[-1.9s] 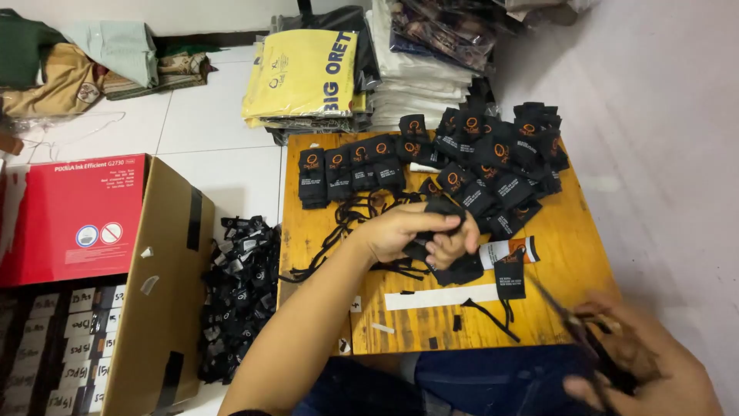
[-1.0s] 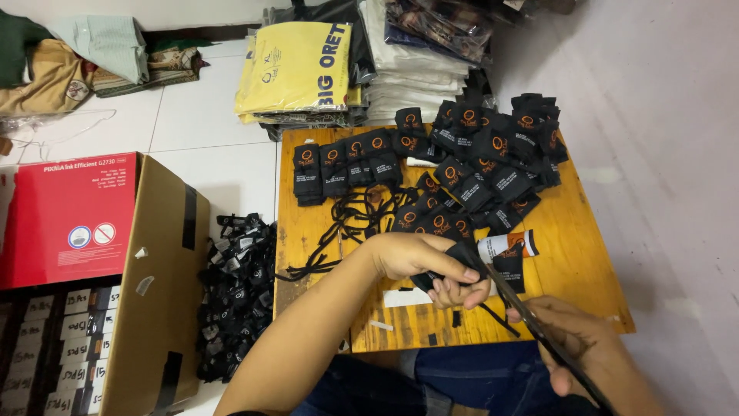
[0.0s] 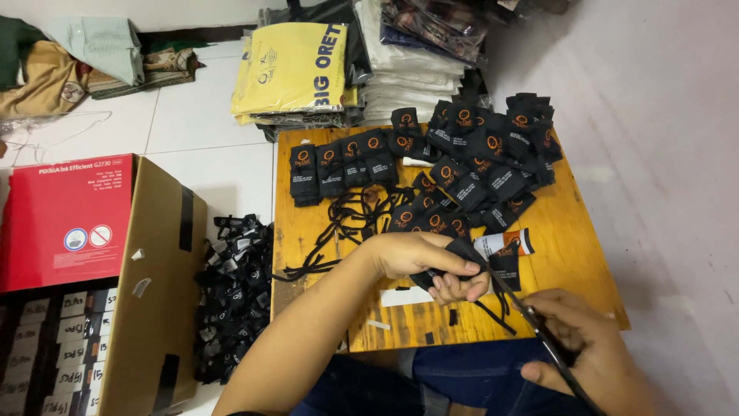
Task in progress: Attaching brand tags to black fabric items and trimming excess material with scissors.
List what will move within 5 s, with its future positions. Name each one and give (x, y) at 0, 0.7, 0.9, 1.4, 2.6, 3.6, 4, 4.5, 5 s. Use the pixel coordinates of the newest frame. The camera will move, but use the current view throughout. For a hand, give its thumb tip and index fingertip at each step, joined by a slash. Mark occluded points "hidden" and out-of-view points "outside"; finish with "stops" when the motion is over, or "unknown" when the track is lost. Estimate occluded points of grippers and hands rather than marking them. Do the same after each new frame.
black-handled scissors: (543, 335) (563, 323) (573, 309) (564, 248) stops
stack of black brand labels: (461, 257) (458, 253) (456, 252) (429, 190) (412, 171) (380, 159) (376, 159) (407, 171) (408, 172)
left hand: (477, 276)/(468, 300) (477, 271)/(470, 296) (472, 276)/(472, 293) (442, 182)/(462, 193) (437, 165)/(431, 163) (399, 142)/(410, 144) (392, 142)/(403, 146) (437, 164)/(436, 163) (443, 175)/(438, 165)
right hand: (519, 369)/(520, 302) (547, 350)/(543, 298) (570, 323)/(599, 274) (535, 281)/(546, 276) (443, 173)/(439, 162) (425, 202)/(434, 198) (424, 228)/(429, 206) (428, 201)/(436, 190) (436, 188)/(442, 172)

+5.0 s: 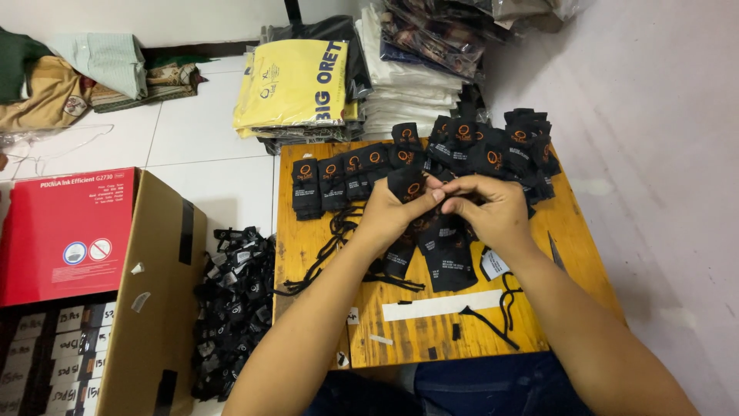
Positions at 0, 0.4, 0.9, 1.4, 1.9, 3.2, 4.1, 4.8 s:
stack of black brand labels: (410, 188) (417, 192) (406, 182) (424, 191) (419, 198) (385, 183) (411, 195) (396, 185)
left hand: (444, 192)/(439, 182) (446, 194)/(443, 191) (430, 174)/(427, 179) (449, 201)/(442, 189) (405, 167)/(431, 171) (399, 158)/(411, 165) (408, 165)/(435, 167) (412, 169)/(426, 167)
right hand: (437, 204)/(443, 189) (448, 187)/(450, 185) (457, 184)/(457, 169) (440, 191)/(440, 181) (428, 211)/(444, 173) (431, 222)/(436, 213) (448, 194)/(448, 197) (436, 222)/(454, 165)

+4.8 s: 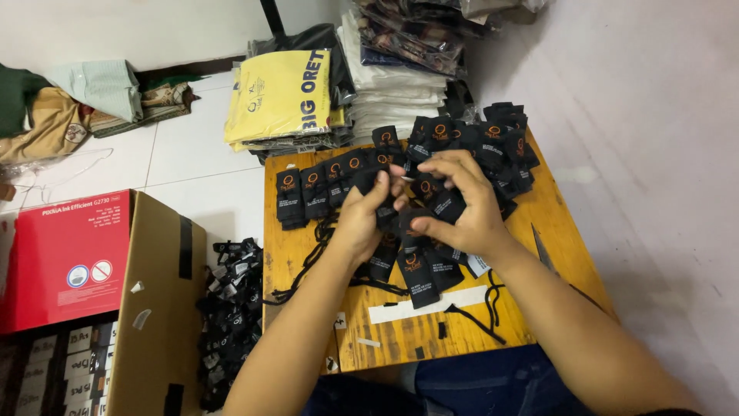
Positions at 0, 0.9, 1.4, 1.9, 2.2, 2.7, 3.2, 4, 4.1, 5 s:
stack of black brand labels: (373, 190) (361, 190) (404, 206) (401, 202) (388, 174) (531, 341) outside outside (370, 401) (367, 347)
black tying cord: hidden hidden hidden hidden hidden hidden hidden outside (407, 413) (388, 351)
left hand: (386, 173)/(401, 169) (354, 161)/(378, 157) (416, 195)/(423, 153) (352, 243)/(354, 235) (310, 288)/(311, 285) (278, 317)/(292, 318) outside (374, 414)/outside (371, 396)/(351, 412) (355, 337)/(345, 324)
right hand: (408, 225)/(421, 167) (429, 180)/(424, 179) (413, 200)/(410, 195) (411, 190)/(410, 184) (408, 161)/(405, 148) (555, 341)/(552, 322) outside outside (419, 415)/outside (403, 345)/(399, 346)

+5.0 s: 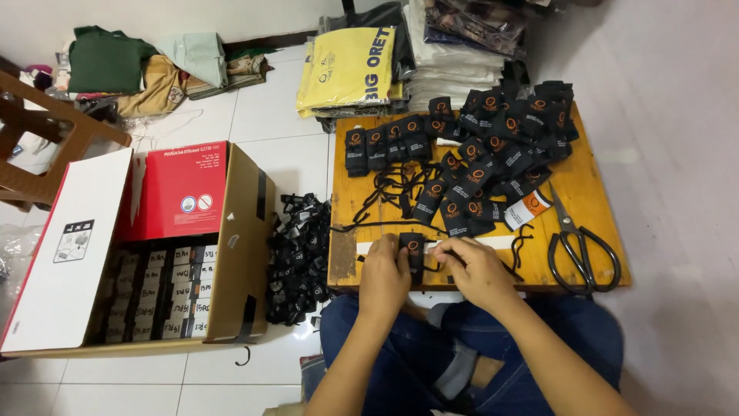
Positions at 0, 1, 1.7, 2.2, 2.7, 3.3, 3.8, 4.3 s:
black tying cord: (427, 262) (414, 252) (407, 254) stops
left hand: (402, 252)/(395, 243) (412, 260)/(409, 251) (409, 262)/(406, 253) (398, 270)/(396, 253) (384, 265)/(392, 243) (409, 265)/(405, 239) (409, 266)/(407, 255) (411, 265)/(402, 261)
right hand: (440, 256)/(436, 257) (422, 245)/(423, 220) (404, 261)/(412, 253) (407, 255)/(414, 243) (411, 255)/(413, 245) (408, 263)/(409, 256) (406, 264)/(404, 259) (414, 256)/(412, 240)

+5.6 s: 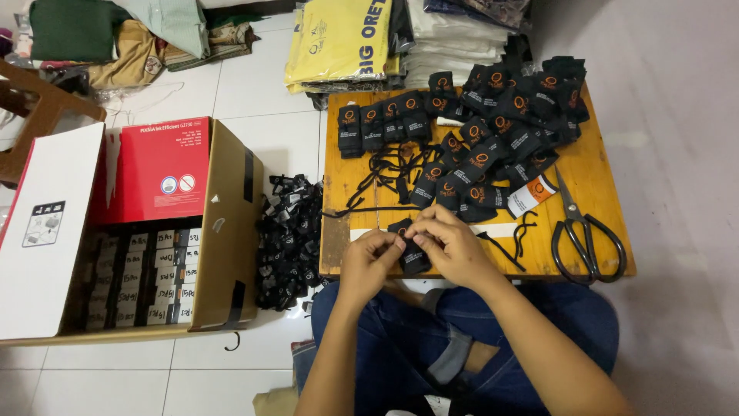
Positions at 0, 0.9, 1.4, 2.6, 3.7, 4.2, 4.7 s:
stack of black brand labels: (410, 246) (401, 233) (404, 234) (405, 226) (421, 238) (423, 236) (417, 234)
black tying cord: (406, 239) (406, 237) (406, 235) (400, 230) (419, 239) (422, 240) (413, 236)
left hand: (403, 243)/(405, 241) (409, 243)/(384, 237) (392, 243)/(386, 238) (383, 233)/(381, 236) (415, 248)/(423, 242) (423, 248)/(423, 240) (408, 241)/(410, 237)
right hand: (414, 237)/(410, 239) (424, 233)/(417, 228) (425, 233)/(426, 233) (435, 229)/(414, 226) (428, 241)/(424, 234) (428, 237)/(424, 230) (419, 242)/(417, 227)

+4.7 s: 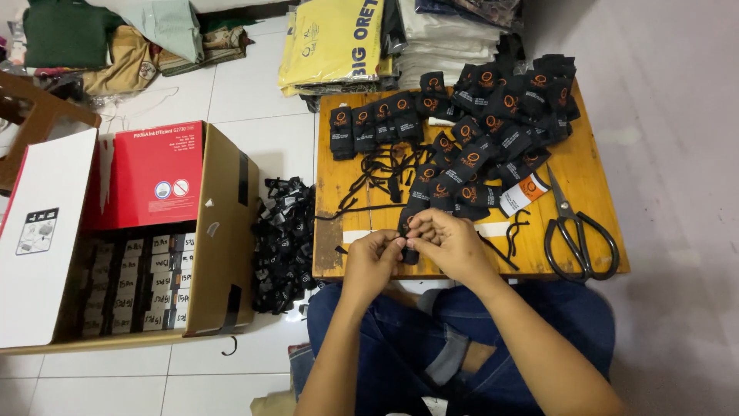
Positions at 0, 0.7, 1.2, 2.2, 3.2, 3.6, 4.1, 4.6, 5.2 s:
black-handled scissors: (572, 225) (572, 225) (572, 225) (572, 225) (497, 296) (445, 304) (440, 301) (437, 303) (466, 305)
left hand: (401, 241)/(403, 238) (399, 238)/(400, 234) (397, 237)/(405, 236) (396, 238)/(399, 241) (392, 235)/(396, 250) (394, 236)/(397, 250) (395, 237)/(398, 250) (397, 237)/(398, 254) (393, 241)/(397, 228)
right hand: (412, 242)/(409, 227) (414, 233)/(412, 233) (409, 240)/(410, 236) (485, 230)/(480, 226) (517, 362)/(499, 282) (472, 342)/(441, 328) (447, 315)/(427, 309) (429, 315)/(430, 316) (475, 319)/(451, 291)

